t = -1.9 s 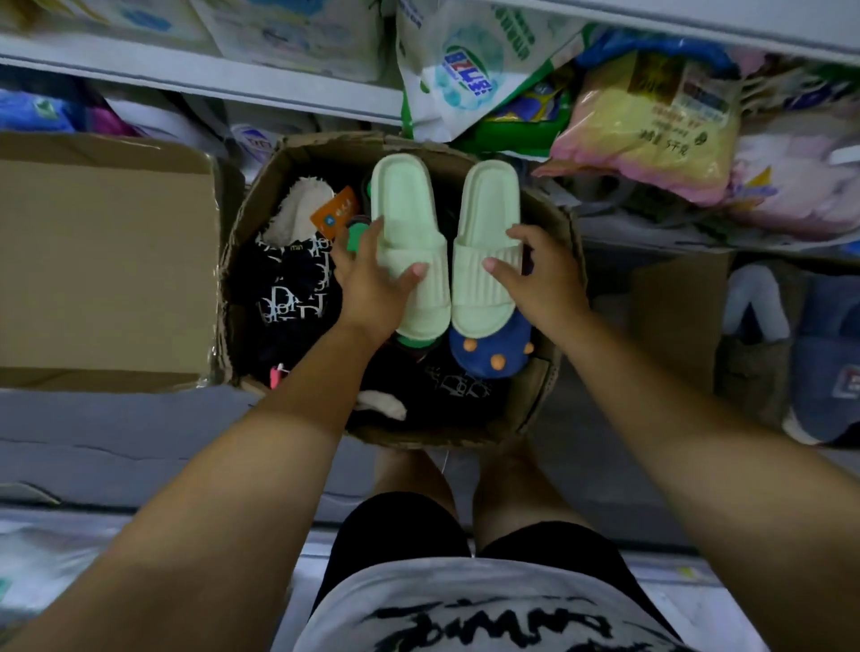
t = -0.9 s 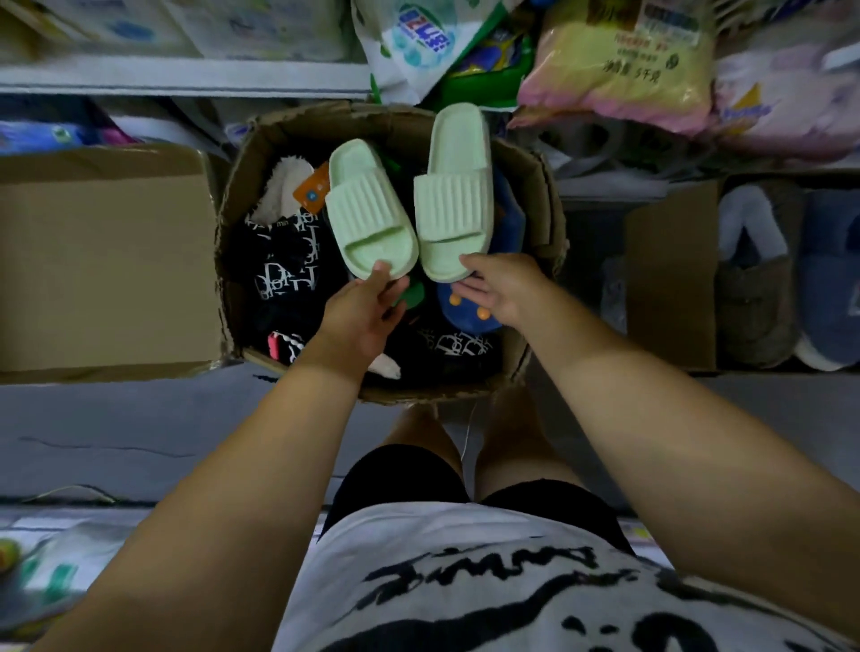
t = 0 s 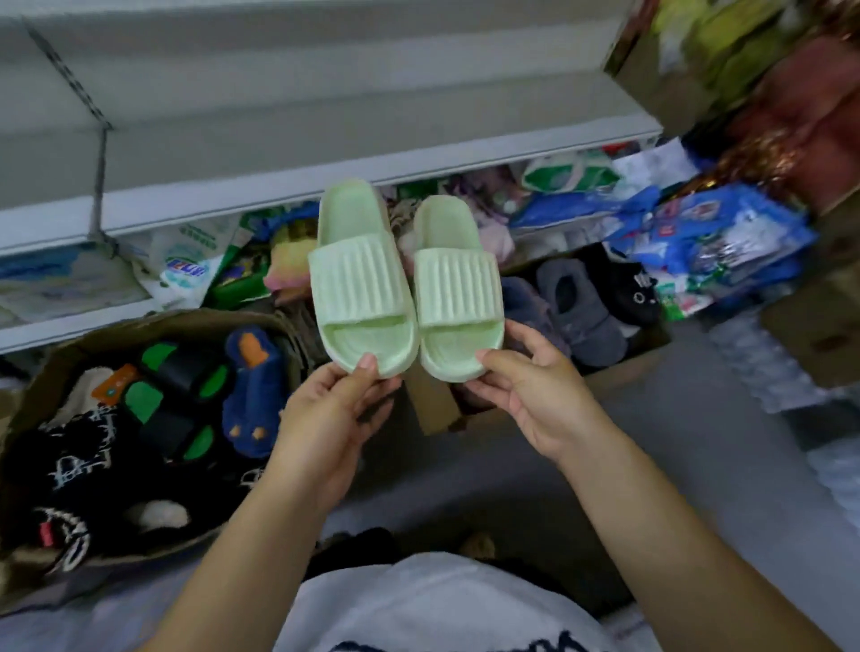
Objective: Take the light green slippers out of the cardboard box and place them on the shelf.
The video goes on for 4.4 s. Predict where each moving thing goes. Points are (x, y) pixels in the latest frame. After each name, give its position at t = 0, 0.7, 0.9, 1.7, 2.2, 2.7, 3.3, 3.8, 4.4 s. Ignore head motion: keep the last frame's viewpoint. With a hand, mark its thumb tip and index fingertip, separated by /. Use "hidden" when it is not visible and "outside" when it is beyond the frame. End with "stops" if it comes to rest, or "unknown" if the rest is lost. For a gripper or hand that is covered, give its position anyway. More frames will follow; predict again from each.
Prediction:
light green slipper: (361, 280) (574, 76) outside outside outside outside stops
light green slipper: (456, 286) (687, 88) (719, 6) outside outside outside outside stops
left hand: (373, 358)/(380, 357) (577, 152)/(573, 158) (608, 61)/(603, 77) outside outside outside outside (613, 26)/(553, 2) (433, 207)/(370, 171)
right hand: (475, 352)/(492, 322) (684, 164)/(698, 137) (714, 85)/(726, 65) outside outside outside outside (687, 15)/outside (510, 195)/(497, 128)

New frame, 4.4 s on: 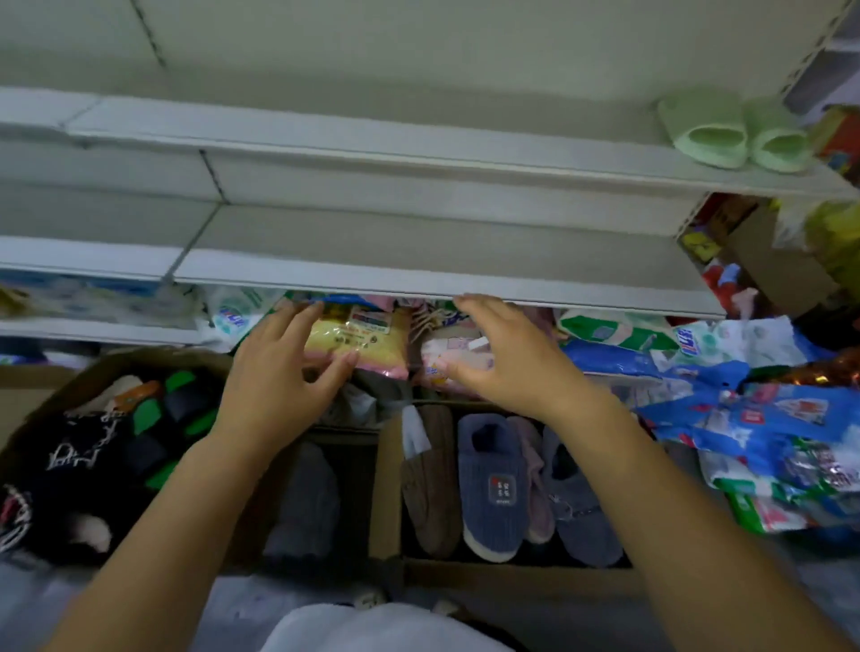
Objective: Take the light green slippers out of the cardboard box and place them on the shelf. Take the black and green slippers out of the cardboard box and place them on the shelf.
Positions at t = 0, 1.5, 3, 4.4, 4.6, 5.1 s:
black and green slipper: (155, 444) (155, 444) (119, 461) (364, 443) (433, 388) (524, 178)
black and green slipper: (192, 402) (192, 402) (187, 402) (465, 455) (545, 406) (610, 227)
left hand: (356, 352)/(321, 303) (95, 482)/(83, 472) (122, 456)/(133, 468) (356, 447)/(360, 439) (430, 390)/(426, 380) (534, 154)/(499, 154)
right hand: (439, 361)/(456, 293) (170, 436)/(190, 408) (165, 408)/(211, 399) (455, 472)/(485, 446) (541, 416)/(568, 393) (624, 211)/(643, 214)

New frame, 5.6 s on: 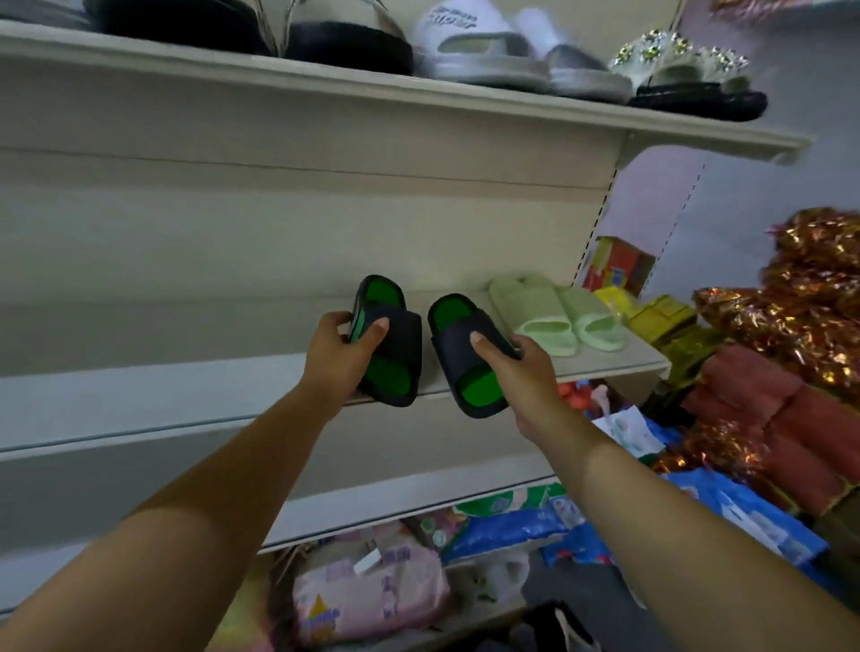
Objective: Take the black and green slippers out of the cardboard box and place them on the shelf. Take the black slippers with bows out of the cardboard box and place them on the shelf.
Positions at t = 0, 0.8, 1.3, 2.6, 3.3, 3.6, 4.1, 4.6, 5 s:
black and green slipper: (386, 340) (406, 342) (406, 335) (404, 321) (404, 321) (404, 321) hidden hidden hidden
black and green slipper: (469, 354) (459, 332) (458, 322) (464, 328) (464, 328) (464, 328) hidden hidden hidden
left hand: (387, 318)/(354, 315) (427, 354)/(388, 340) (430, 366)/(384, 325) (389, 381)/(363, 325) (106, 491)/(88, 377) outside outside outside outside
right hand: (471, 333)/(482, 343) (440, 340)/(457, 313) (443, 342)/(474, 305) (449, 378)/(477, 327) (252, 473)/(306, 362) (70, 558)/(122, 418) outside outside outside

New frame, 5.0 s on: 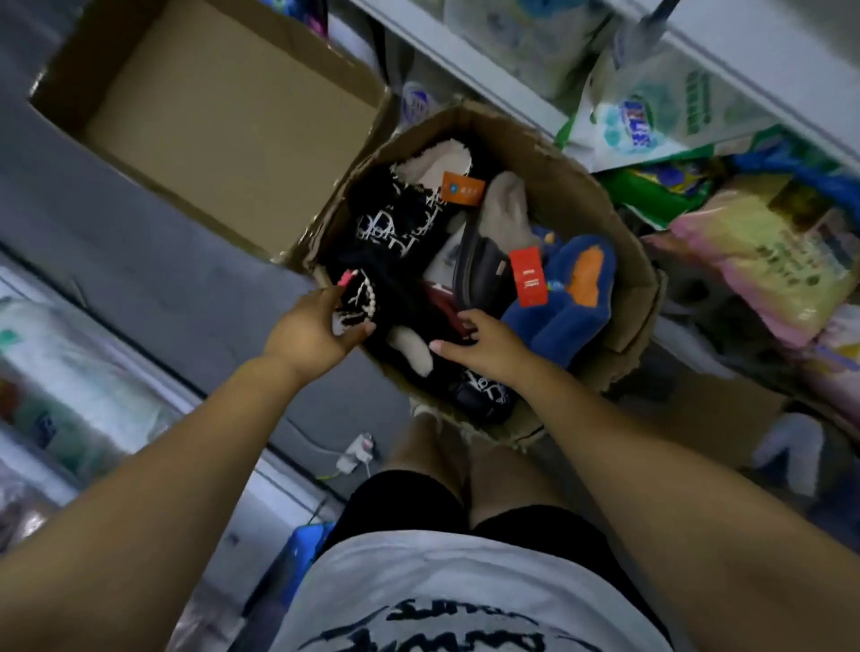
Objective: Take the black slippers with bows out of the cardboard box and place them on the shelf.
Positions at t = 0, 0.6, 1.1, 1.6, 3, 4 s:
black fuzzy slipper with white laces: (383, 323) (392, 313) (443, 317) (449, 319) (365, 254) (363, 251)
brown slipper with fur lining: (492, 245) (492, 245) (492, 245) (492, 245) (490, 248) (595, 283)
left hand: (370, 323)/(344, 285) (374, 331)/(345, 304) (411, 303)/(358, 284) (396, 309)/(386, 314) (360, 305)/(363, 303) (354, 299)/(365, 305)
right hand: (431, 348)/(456, 321) (430, 342)/(453, 326) (517, 332)/(507, 338) (532, 301)/(518, 298) (482, 252)/(512, 221) (576, 267)/(609, 265)

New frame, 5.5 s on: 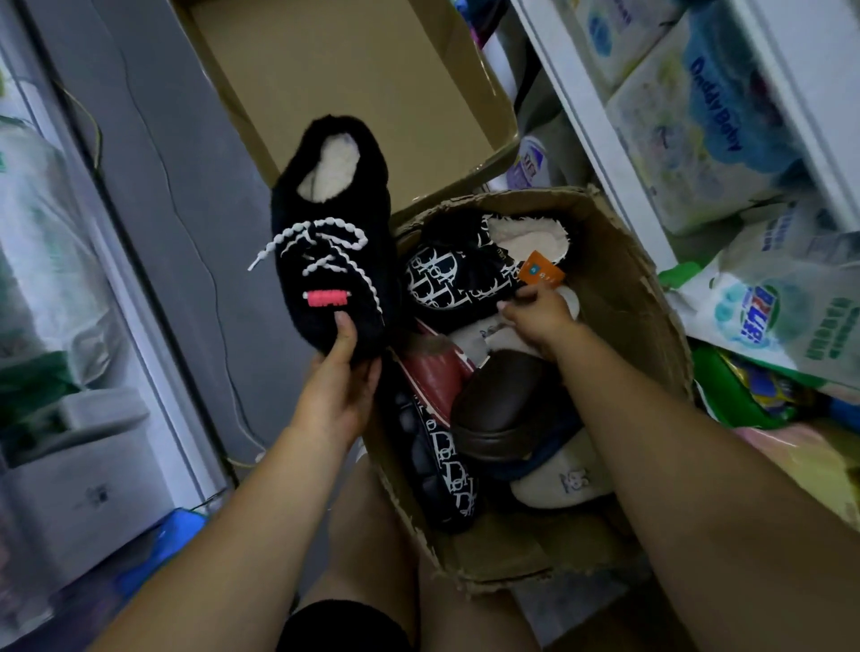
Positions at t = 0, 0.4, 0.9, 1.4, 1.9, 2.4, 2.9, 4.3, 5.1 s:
black fuzzy slipper with white laces: (333, 239) (332, 239) (331, 243) (336, 245) (321, 250) (345, 267) (603, 418) (567, 533) (567, 533)
black patterned bow slipper with orange tag: (477, 266) (478, 262) (543, 280) (565, 422) (530, 298) (510, 282) (510, 282) (525, 292) (598, 414)
black patterned bow slipper: (437, 460) (437, 460) (437, 460) (437, 460) (437, 460) (437, 460) (437, 460) (437, 460) (430, 439)
left hand: (353, 313)/(358, 310) (356, 318)/(357, 310) (351, 319)/(350, 312) (350, 313)/(351, 314) (325, 316)/(335, 320) (336, 350)/(346, 342) (548, 476)/(525, 450) (485, 341)/(452, 317) (498, 483)/(431, 461)
right hand: (496, 305)/(516, 295) (513, 245)/(532, 273) (586, 263)/(591, 276) (618, 371)/(618, 374) (594, 266)/(590, 298) (538, 398)/(550, 401) (616, 458)/(625, 439) (529, 330)/(528, 342) (605, 473)/(625, 463)

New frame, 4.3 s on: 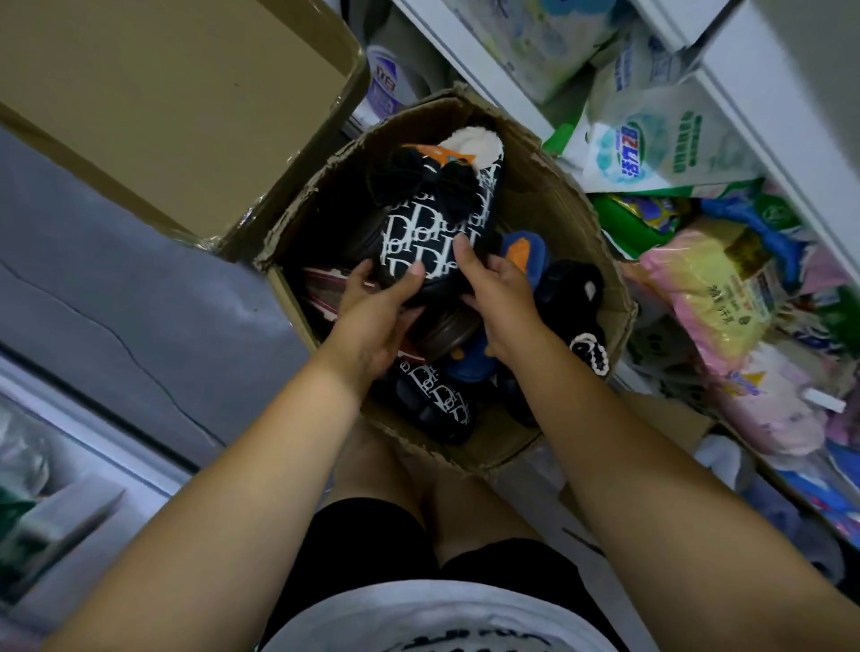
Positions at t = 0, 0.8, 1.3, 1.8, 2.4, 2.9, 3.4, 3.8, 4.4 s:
black patterned bow slipper with orange tag: (437, 212) (537, 292) (538, 284) (534, 281) (534, 279) (559, 280) (590, 328) (646, 399) outside
black patterned bow slipper: (427, 394) (415, 383) (407, 373) (406, 375) (402, 371) (425, 382) (451, 431) (507, 438) outside
left hand: (421, 272)/(381, 264) (482, 385)/(419, 395) (475, 391)/(406, 409) (475, 401)/(397, 402) (467, 398)/(408, 401) (477, 393)/(424, 404) (487, 485)/(464, 454) (581, 642)/(506, 467) outside
right hand: (455, 245)/(458, 257) (560, 336)/(572, 321) (565, 336)/(565, 315) (557, 333)/(561, 315) (554, 331)/(560, 315) (580, 326)/(581, 314) (641, 380)/(609, 355) (710, 481)/(666, 437) outside

